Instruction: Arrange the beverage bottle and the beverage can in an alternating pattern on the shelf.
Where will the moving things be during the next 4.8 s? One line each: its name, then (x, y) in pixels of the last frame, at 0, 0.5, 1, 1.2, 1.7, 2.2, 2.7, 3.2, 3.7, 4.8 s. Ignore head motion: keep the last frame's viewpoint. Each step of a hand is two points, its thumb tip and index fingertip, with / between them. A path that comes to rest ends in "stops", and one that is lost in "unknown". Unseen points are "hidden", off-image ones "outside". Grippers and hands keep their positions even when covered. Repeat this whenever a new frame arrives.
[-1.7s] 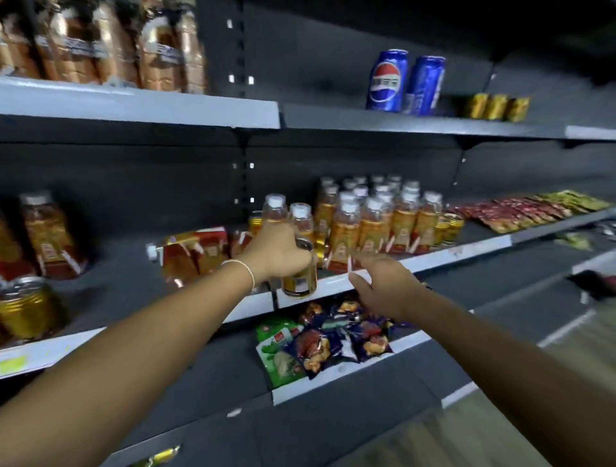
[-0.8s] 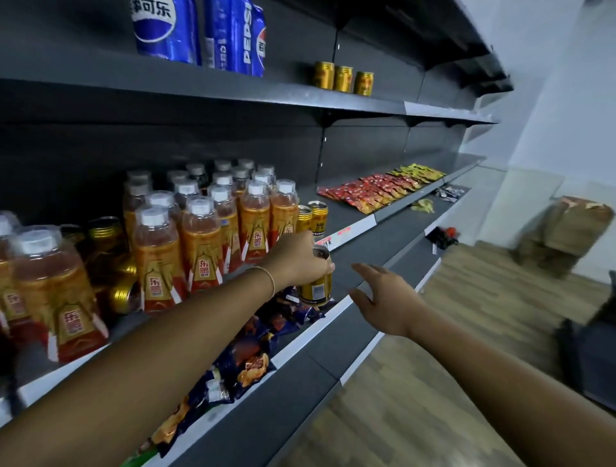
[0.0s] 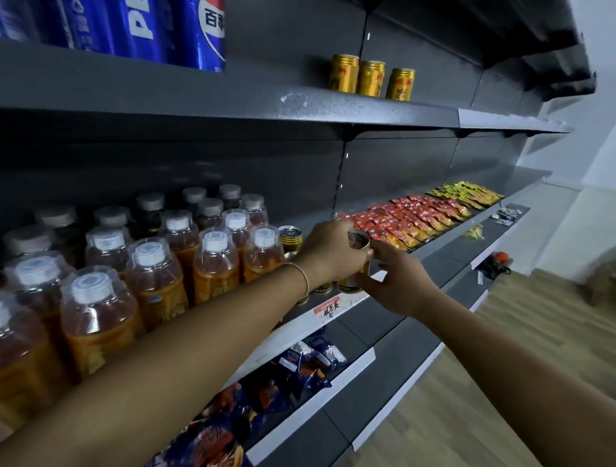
gold beverage can: (355, 260) (362, 224) (322, 222) (311, 222) (280, 224) (280, 224) (280, 224) hidden hidden hidden
amber energy drink bottle: (253, 212) (253, 212) (253, 212) (253, 212) (253, 212) (253, 212) (253, 212) (259, 228) (288, 192) outside
left hand: (372, 248)/(358, 237) (348, 214)/(333, 203) (317, 241)/(288, 231) (315, 240)/(285, 233) (315, 241)/(286, 235) (315, 240)/(287, 235) (315, 239)/(291, 234) (320, 251)/(287, 239) (328, 259)/(304, 241) outside
right hand: (351, 277)/(356, 251) (348, 242)/(346, 211) (311, 239)/(310, 227) (299, 239)/(296, 231) (294, 245)/(276, 232) (286, 247)/(275, 237) (271, 207)/(266, 201) (255, 241)/(244, 219) (276, 207)/(282, 170) outside

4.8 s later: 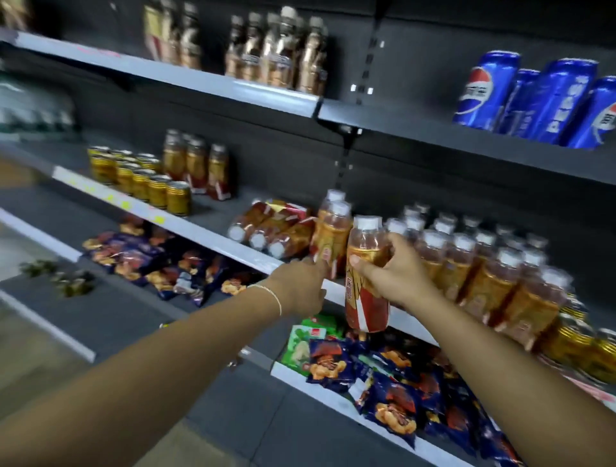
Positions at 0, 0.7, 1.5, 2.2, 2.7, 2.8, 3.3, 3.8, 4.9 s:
amber energy drink bottle: (367, 274) (173, 229) (136, 170) (120, 128) (130, 120) (135, 121) (158, 136) (163, 143) (161, 143)
left hand: (325, 287)/(322, 266) (132, 243)/(141, 223) (144, 133)/(133, 146) (126, 99)/(121, 101) (130, 104)/(126, 105) (136, 101)/(135, 99) (163, 119)/(160, 118) (166, 136)/(162, 136) (117, 158)/(114, 149)
right hand: (349, 258)/(367, 241) (153, 216)/(175, 202) (129, 159)/(133, 149) (134, 148)/(134, 144) (132, 158)/(155, 154) (134, 158)/(157, 157) (136, 159)/(157, 158) (136, 159)/(156, 158) (136, 153)/(145, 155)

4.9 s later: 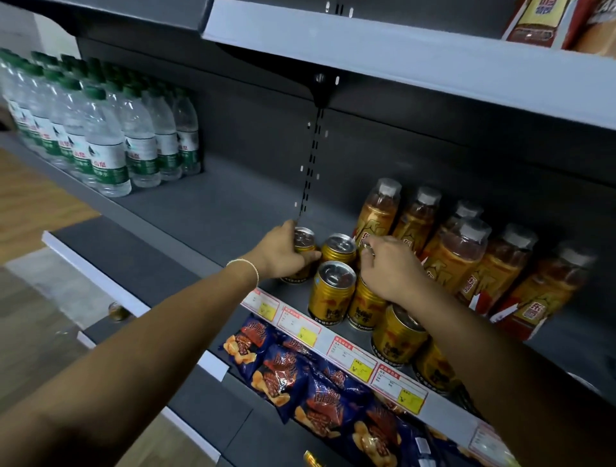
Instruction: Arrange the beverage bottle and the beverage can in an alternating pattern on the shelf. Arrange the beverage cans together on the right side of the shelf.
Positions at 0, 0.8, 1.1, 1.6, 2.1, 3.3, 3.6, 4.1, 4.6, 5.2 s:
gold beverage can: (301, 255) (515, 289) outside hidden hidden hidden hidden hidden outside outside
left hand: (319, 254)/(297, 224) (562, 280)/(499, 232) outside unknown
right hand: (366, 249)/(368, 244) (596, 353)/(590, 309) outside unknown

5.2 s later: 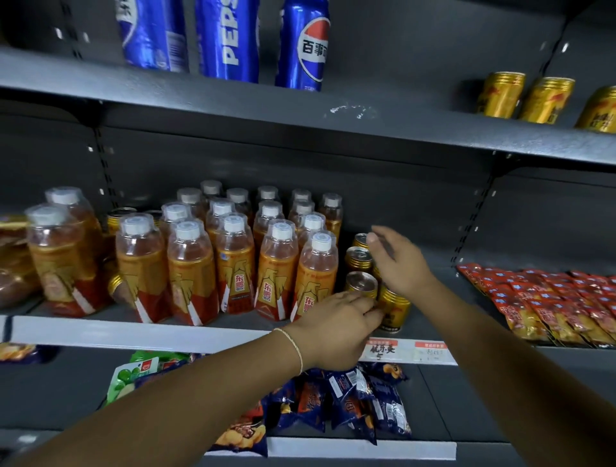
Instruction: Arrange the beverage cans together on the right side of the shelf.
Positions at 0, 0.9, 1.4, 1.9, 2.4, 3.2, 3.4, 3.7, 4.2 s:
amber energy drink bottle: (315, 275) (225, 284) outside outside outside outside outside outside outside
left hand: (365, 330)/(377, 307) (161, 347)/(178, 304) outside outside outside outside outside outside outside
right hand: (369, 236)/(371, 228) (178, 280)/(226, 221) outside outside outside outside outside outside outside

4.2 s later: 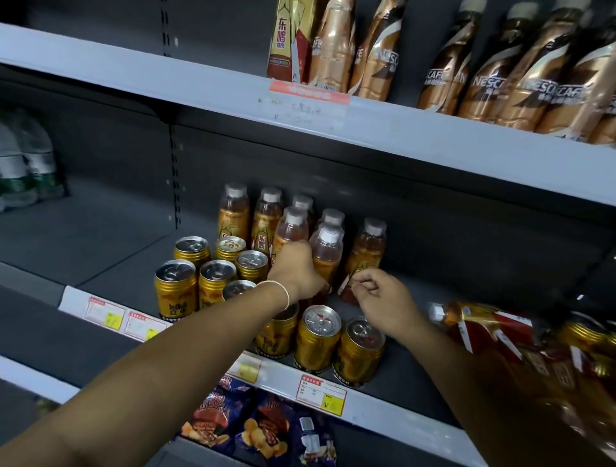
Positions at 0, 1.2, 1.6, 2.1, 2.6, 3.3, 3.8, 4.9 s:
gold beverage can: (359, 352) (359, 362) (397, 356) outside outside outside outside outside
left hand: (328, 286)/(312, 264) (390, 343)/(365, 335) (418, 356)/(399, 325) outside unknown
right hand: (354, 283)/(350, 281) (398, 287)/(388, 286) (468, 327)/(463, 305) outside unknown

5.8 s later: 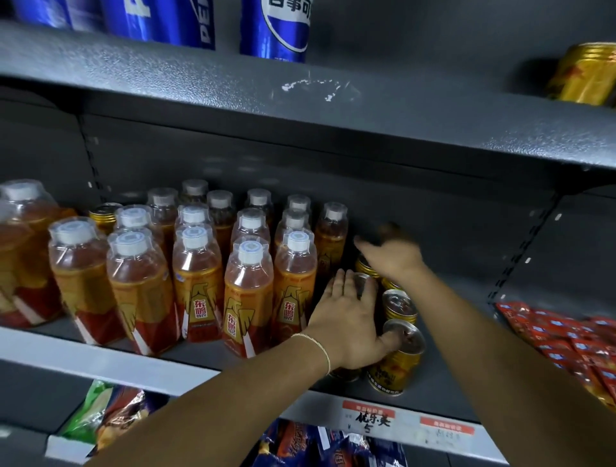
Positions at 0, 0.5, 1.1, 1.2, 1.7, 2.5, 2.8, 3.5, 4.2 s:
amber energy drink bottle: (330, 243) (332, 239) (371, 224) (377, 227) (250, 317) outside outside outside outside
left hand: (398, 330)/(369, 274) (396, 330)/(352, 273) (395, 316)/(361, 271) (393, 314)/(366, 276) (217, 370)/(209, 364) outside outside outside outside
right hand: (353, 235)/(371, 239) (313, 249)/(325, 240) (350, 233)/(373, 210) (355, 241)/(377, 218) (226, 283)/(273, 232) outside outside outside outside

